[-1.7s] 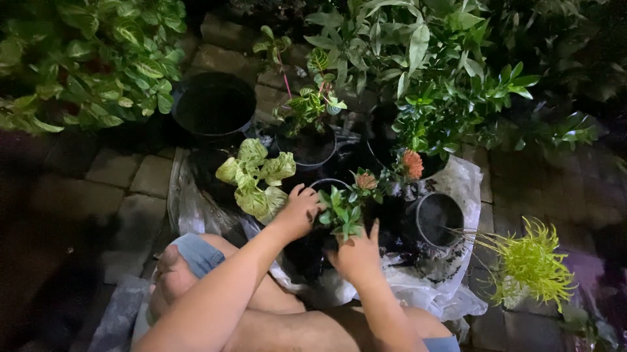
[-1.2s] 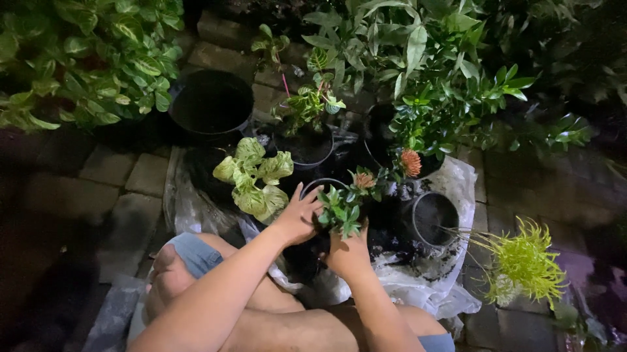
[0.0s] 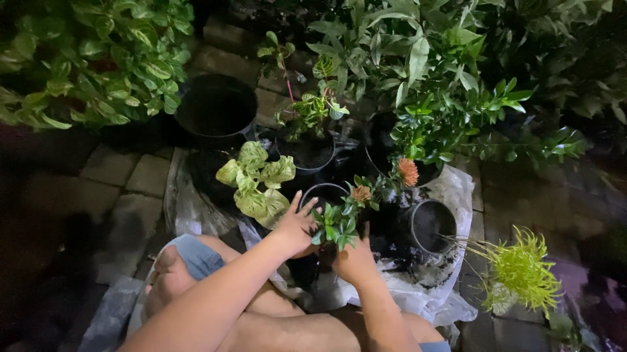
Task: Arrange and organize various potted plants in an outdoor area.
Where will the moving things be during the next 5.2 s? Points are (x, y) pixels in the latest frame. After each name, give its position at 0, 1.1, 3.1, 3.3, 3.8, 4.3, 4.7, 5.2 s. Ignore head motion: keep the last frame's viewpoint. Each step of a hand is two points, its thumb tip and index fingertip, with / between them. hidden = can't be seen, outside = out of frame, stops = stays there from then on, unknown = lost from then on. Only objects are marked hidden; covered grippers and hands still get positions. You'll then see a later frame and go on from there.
left hand: (312, 237)/(319, 222) (314, 221)/(334, 207) (310, 217)/(304, 181) (312, 219)/(305, 206) (315, 217)/(304, 194) (311, 243)/(314, 219) (311, 229)/(317, 222) (309, 229)/(314, 225)
right hand: (335, 254)/(332, 237) (342, 241)/(336, 220) (347, 233)/(355, 232) (347, 222)/(357, 216) (352, 234)/(354, 232) (345, 249)/(344, 220) (331, 250)/(336, 229) (337, 256)/(334, 232)

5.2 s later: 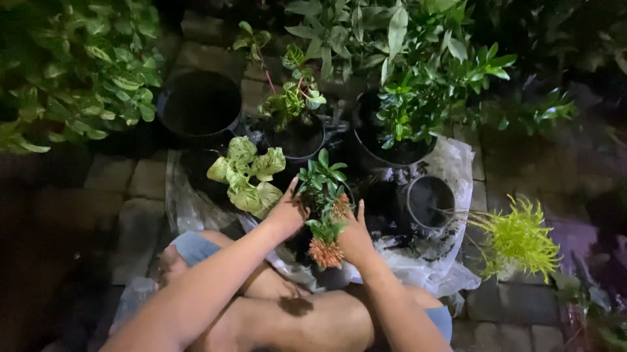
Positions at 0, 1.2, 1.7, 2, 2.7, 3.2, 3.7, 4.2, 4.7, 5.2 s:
small black pot with orange-flowered ixora plant: (324, 197) (316, 182) (319, 186) (322, 189) (316, 204) (320, 202) (319, 200) (320, 198) stops
left hand: (301, 215)/(307, 211) (296, 193)/(287, 181) (300, 196)/(289, 180) (299, 202)/(290, 194) (290, 202)/(292, 188) (302, 221)/(302, 201) (299, 220)/(296, 202) (301, 222)/(295, 211) (300, 223)/(298, 213) (296, 217)/(300, 202)
right hand: (332, 240)/(327, 216) (325, 233)/(328, 225) (289, 268)/(280, 238) (327, 271)/(314, 250) (352, 205)/(353, 195) (339, 218)/(336, 201) (323, 232)/(319, 219) (308, 246)/(311, 225) (314, 237)/(327, 216) (322, 231)/(326, 215)

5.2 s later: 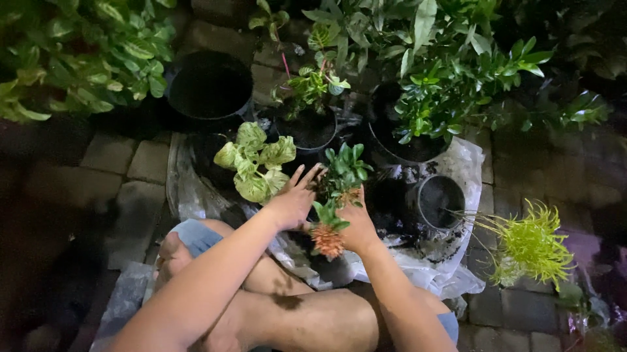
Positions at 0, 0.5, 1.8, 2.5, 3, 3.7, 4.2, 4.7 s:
left hand: (307, 211)/(312, 196) (308, 206)/(320, 189) (313, 214)/(307, 218) (309, 213)/(309, 216) (304, 214)/(306, 211) (314, 202)/(307, 193) (327, 219)/(313, 192) (341, 240)/(326, 199)
right hand: (334, 227)/(338, 211) (337, 230)/(333, 202) (333, 235)/(329, 215) (336, 239)/(342, 213) (366, 208)/(361, 193) (355, 210)/(362, 208) (365, 208)/(372, 202) (340, 218)/(349, 192)

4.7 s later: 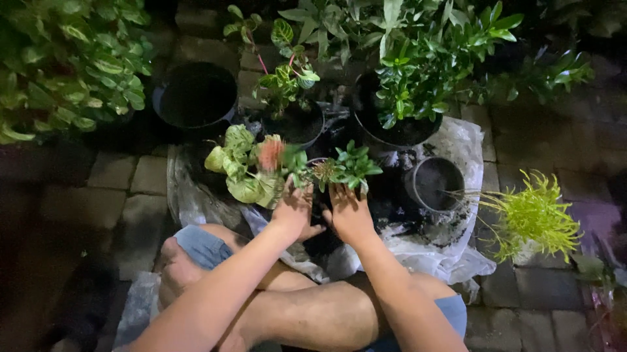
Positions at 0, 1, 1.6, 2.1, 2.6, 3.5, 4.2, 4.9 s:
small black pot with orange-flowered ixora plant: (323, 183) (321, 187) (322, 184) (315, 184) stops
left hand: (325, 230)/(309, 193) (297, 180)/(301, 188) (300, 178)/(301, 173) (300, 214)/(301, 194) (305, 222)/(306, 197) (296, 211)/(295, 190) (275, 182)/(282, 175) (291, 213)/(289, 195)
right hand: (324, 209)/(331, 183) (307, 226)/(322, 192) (335, 205)/(327, 191) (309, 230)/(307, 201) (311, 229)/(312, 198) (319, 227)/(319, 197) (319, 221)/(321, 193) (361, 222)/(373, 215)

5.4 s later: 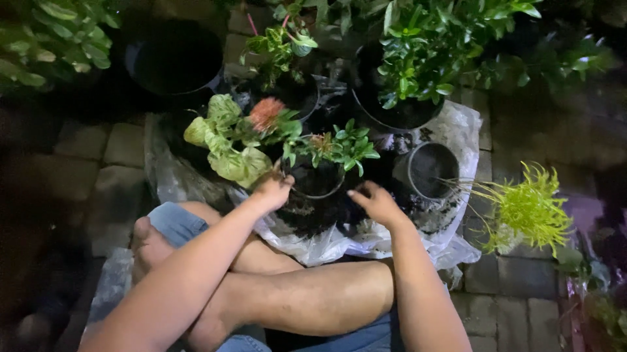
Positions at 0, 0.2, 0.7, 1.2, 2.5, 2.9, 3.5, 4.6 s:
left hand: (297, 180)/(291, 182) (298, 170)/(288, 163) (295, 175)/(288, 152) (309, 190)/(295, 184) (281, 185)/(290, 166) (292, 186)/(298, 167) (291, 209)/(297, 182) (292, 203)/(289, 181)
right hand: (354, 196)/(361, 194) (349, 192)/(365, 179) (343, 233)/(337, 197) (354, 213)/(355, 201) (291, 213)/(300, 182) (302, 208)/(316, 174) (302, 219)/(310, 190) (313, 210)/(321, 177)

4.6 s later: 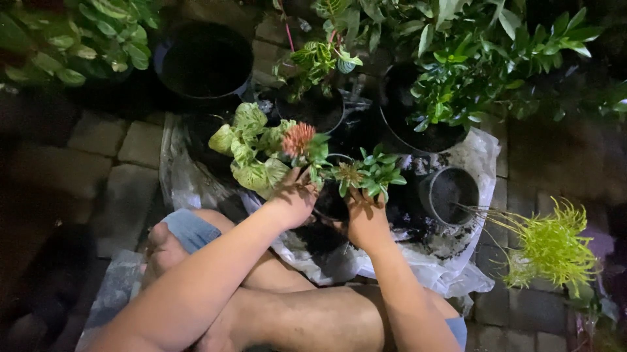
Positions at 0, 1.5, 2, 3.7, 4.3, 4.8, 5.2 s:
left hand: (309, 215)/(306, 192) (297, 173)/(308, 163) (312, 204)/(309, 194) (292, 164)/(305, 165) (311, 210)/(305, 196) (308, 225)/(311, 200) (311, 218)/(309, 195)
right hand: (335, 225)/(345, 192) (333, 224)/(338, 195) (328, 226)/(334, 192) (329, 225)/(337, 191) (337, 225)/(339, 192) (319, 232)/(320, 204) (321, 227)/(327, 198)

